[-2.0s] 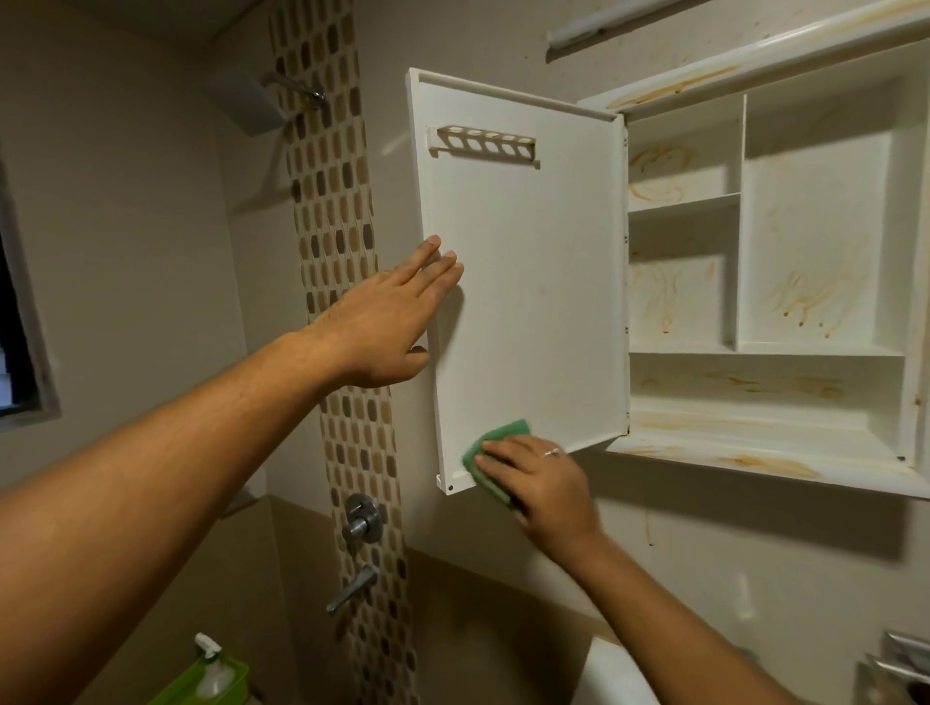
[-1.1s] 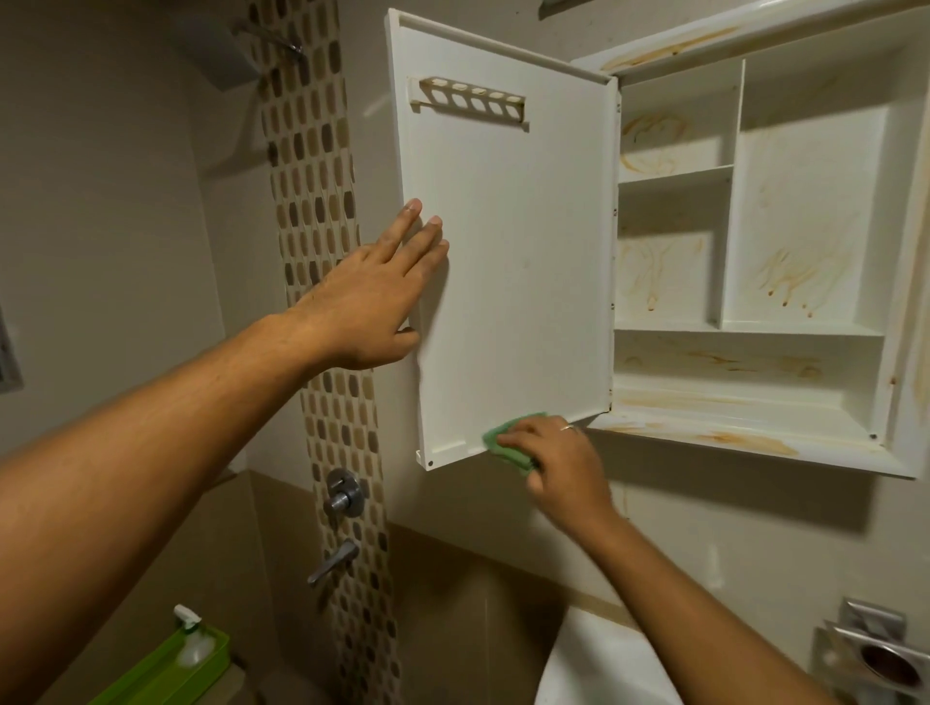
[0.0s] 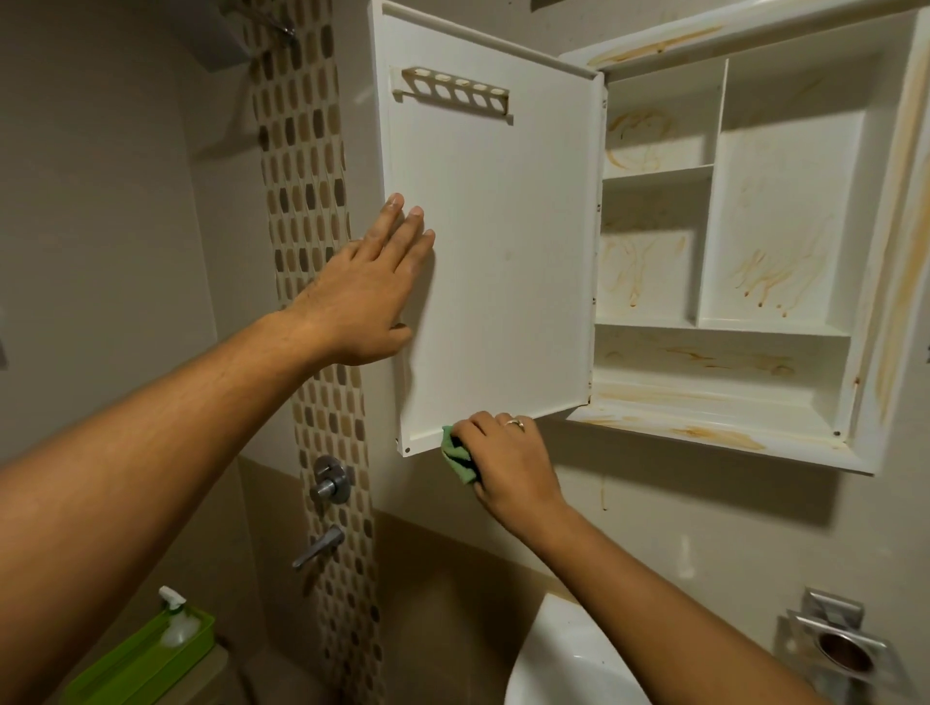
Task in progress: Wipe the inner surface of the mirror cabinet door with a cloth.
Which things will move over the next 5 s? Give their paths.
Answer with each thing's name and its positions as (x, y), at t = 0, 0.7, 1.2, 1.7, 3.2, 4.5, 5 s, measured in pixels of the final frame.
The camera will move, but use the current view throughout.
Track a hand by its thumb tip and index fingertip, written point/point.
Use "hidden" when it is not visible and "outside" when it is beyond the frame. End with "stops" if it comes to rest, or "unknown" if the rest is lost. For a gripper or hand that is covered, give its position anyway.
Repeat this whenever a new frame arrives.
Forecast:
green cloth: (458, 455) (465, 456) (511, 420) (508, 429) (575, 394) (452, 433) (495, 475)
left hand: (408, 321)/(424, 220) (413, 324)/(428, 221) (415, 325)/(432, 222) (479, 323)/(515, 248) (483, 331)/(512, 247) (363, 347)/(414, 264) (368, 349)/(410, 262)
right hand: (472, 471)/(461, 438) (488, 453)/(471, 440) (522, 426)/(517, 418) (539, 431)/(533, 424) (595, 396)/(581, 394) (462, 438)/(447, 422) (499, 461)/(500, 441)

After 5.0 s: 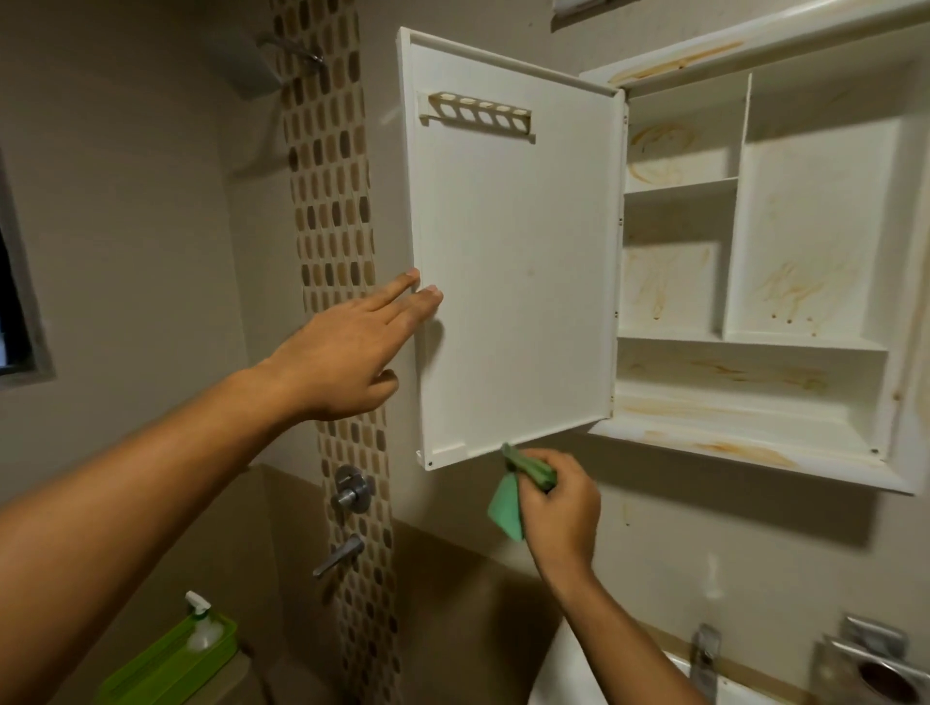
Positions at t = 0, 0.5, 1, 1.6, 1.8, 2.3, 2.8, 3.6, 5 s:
green cloth: (517, 488) (416, 504) (574, 441) (437, 496) (477, 437) (452, 433) (430, 294) (398, 68) (429, 73)
left hand: (394, 364)/(434, 279) (393, 372)/(423, 282) (403, 370)/(434, 283) (397, 367)/(434, 280) (385, 355)/(432, 278) (328, 330)/(373, 264) (279, 297)/(308, 221) (304, 129)/(299, 6) (373, 77)/outside
right hand: (521, 475)/(523, 454) (440, 480)/(441, 460) (599, 436)/(595, 426) (449, 503)/(450, 483) (499, 450)/(477, 413) (418, 492)/(417, 473) (416, 369)/(414, 352) (408, 93)/(405, 88) (444, 87)/(423, 52)

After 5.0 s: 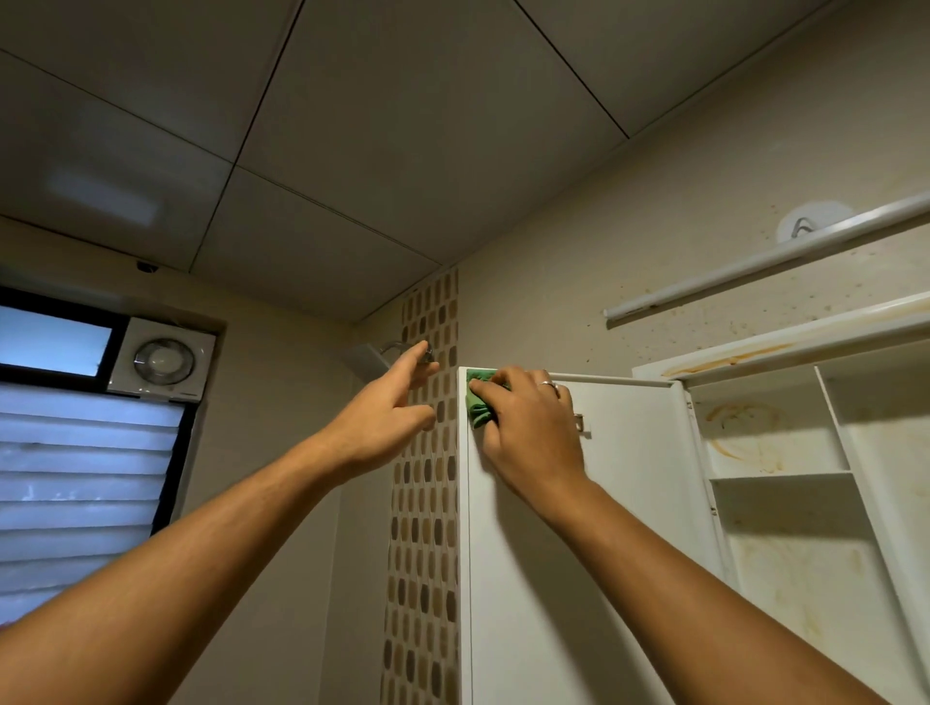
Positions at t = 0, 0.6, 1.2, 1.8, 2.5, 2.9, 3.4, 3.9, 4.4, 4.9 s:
green cloth: (480, 398) (525, 361) (473, 377) (475, 370) (470, 356) (475, 381) (466, 362) (519, 337) (507, 371) (527, 372)
left hand: (429, 410)/(424, 333) (453, 419)/(445, 337) (438, 394)/(405, 344) (445, 372)/(420, 346) (433, 366)/(465, 355) (421, 365)/(440, 362) (425, 365)/(451, 353) (425, 362)/(435, 351) (437, 365)/(461, 348) (474, 349)/(449, 317)
right hand: (491, 409)/(476, 382) (535, 369)/(516, 347) (488, 399)/(471, 370) (486, 372)/(468, 364) (480, 368)/(472, 353) (500, 395)/(478, 380) (470, 372)/(464, 358) (542, 339)/(525, 322) (524, 384)/(503, 363) (561, 392)/(531, 374)

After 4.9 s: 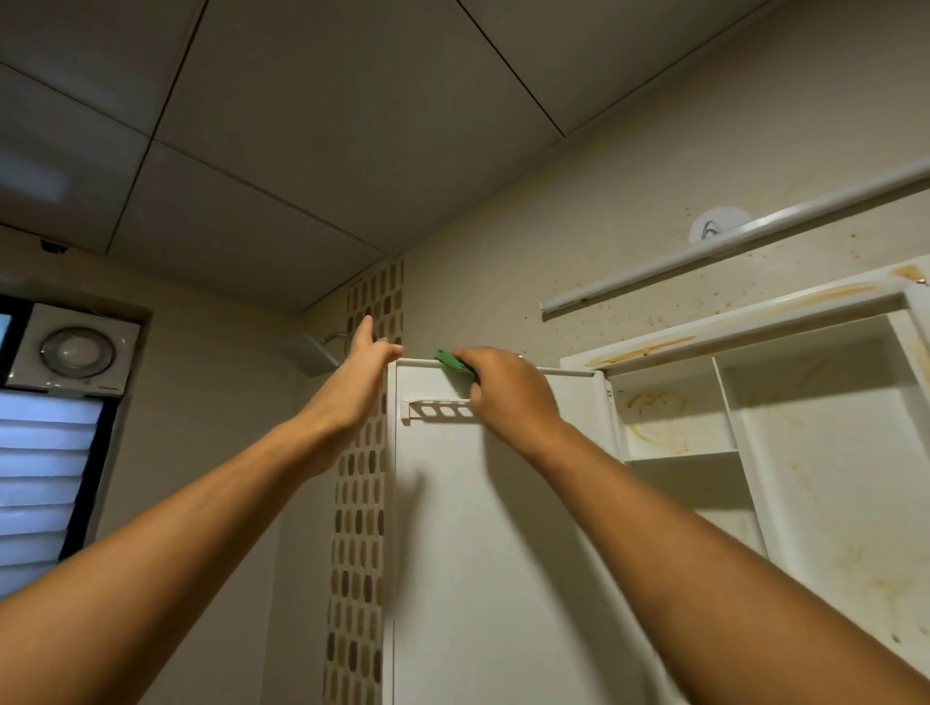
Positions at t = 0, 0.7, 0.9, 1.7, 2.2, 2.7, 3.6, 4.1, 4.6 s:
green cloth: (455, 363) (557, 383) (568, 387) (396, 387) (407, 386) (436, 387) (433, 391) (403, 406) (456, 385)
white mirror cabinet door: (511, 544) (511, 538) (510, 538) (473, 532) (467, 530) (472, 531) (471, 539) (470, 537) (474, 547)
left hand: (397, 340)/(375, 309) (400, 334)/(400, 322) (397, 333)/(404, 321) (367, 337)/(394, 325) (361, 331)/(386, 315) (366, 335)/(385, 317) (376, 343)/(403, 334) (375, 344)/(397, 327) (377, 341)/(404, 337)
right hand: (486, 382)/(459, 365) (554, 400)/(575, 376) (588, 397)/(587, 394) (423, 397)/(400, 393) (420, 387)/(406, 371) (452, 392)/(441, 389) (440, 387)/(422, 385) (405, 397)/(401, 402) (461, 389)/(444, 383)

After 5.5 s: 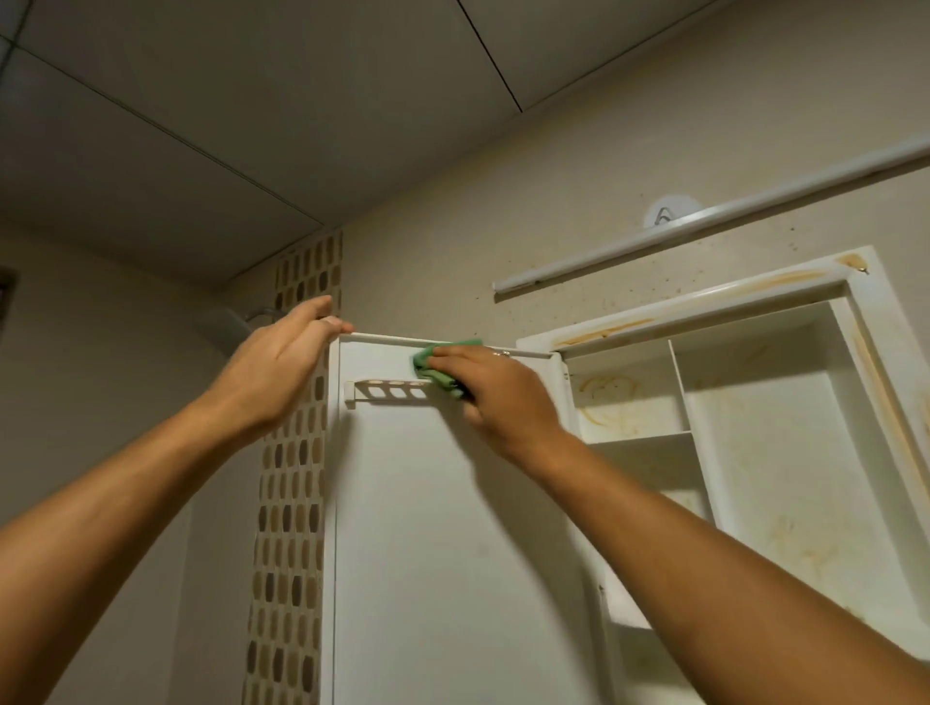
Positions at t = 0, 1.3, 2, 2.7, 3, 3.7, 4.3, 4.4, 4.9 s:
green cloth: (442, 368) (504, 466) (503, 474) (507, 404) (498, 403) (496, 411) (402, 421) (368, 427) (454, 444)
white mirror cabinet door: (458, 529) (465, 554) (472, 561) (468, 556) (465, 545) (457, 536) (437, 552) (434, 557) (439, 551)
left hand: (328, 312)/(350, 313) (349, 319)/(337, 294) (359, 320)/(339, 293) (363, 328)/(348, 307) (354, 328)/(337, 290) (343, 330)/(336, 289) (313, 372)/(319, 318) (300, 392)/(314, 337) (300, 429)/(315, 367)
right hand: (458, 390)/(428, 362) (527, 495)/(498, 454) (522, 465)/(493, 455) (544, 469)/(503, 418) (498, 440)/(489, 397) (510, 439)/(496, 396) (385, 450)/(402, 402) (356, 456)/(367, 400) (491, 471)/(471, 416)

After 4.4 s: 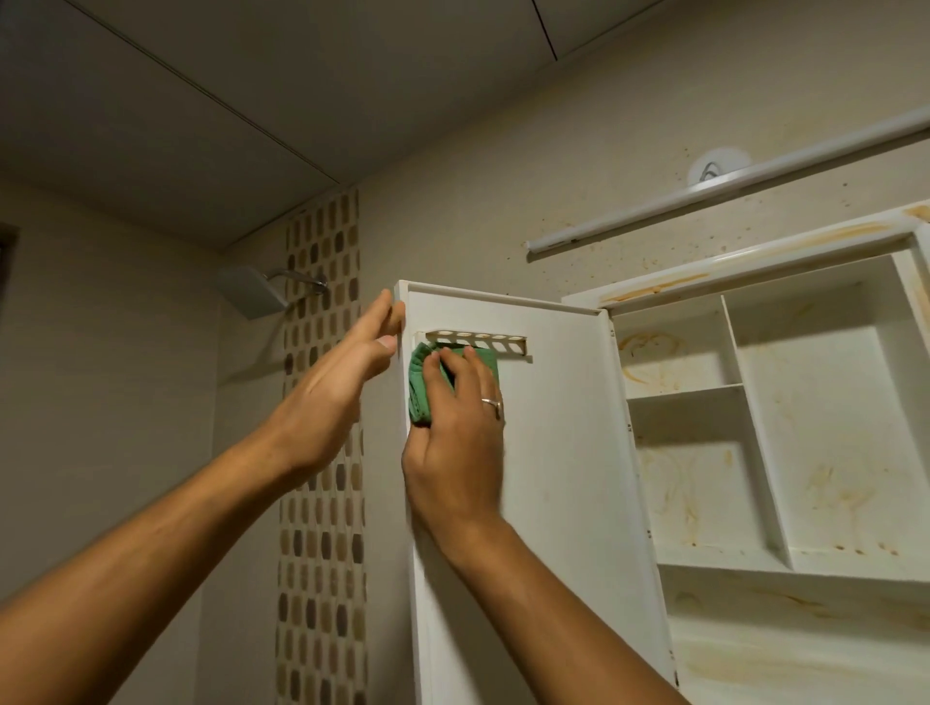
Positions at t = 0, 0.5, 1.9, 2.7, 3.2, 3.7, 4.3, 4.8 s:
green cloth: (439, 378) (513, 396) (575, 389) (459, 492) (597, 466) (459, 460) (602, 476) (488, 526)
left hand: (393, 337)/(389, 285) (394, 374)/(392, 316) (401, 411)/(400, 345) (401, 432)/(398, 361) (397, 438)/(398, 366) (399, 436)/(400, 370) (399, 495)/(400, 412) (419, 488)/(406, 412)
right hand: (428, 406)/(436, 351) (550, 422)/(529, 370) (583, 428)/(575, 369) (449, 540)/(444, 467) (599, 505)/(598, 448) (450, 506)/(454, 435) (607, 520)/(600, 456) (482, 574)/(478, 496)

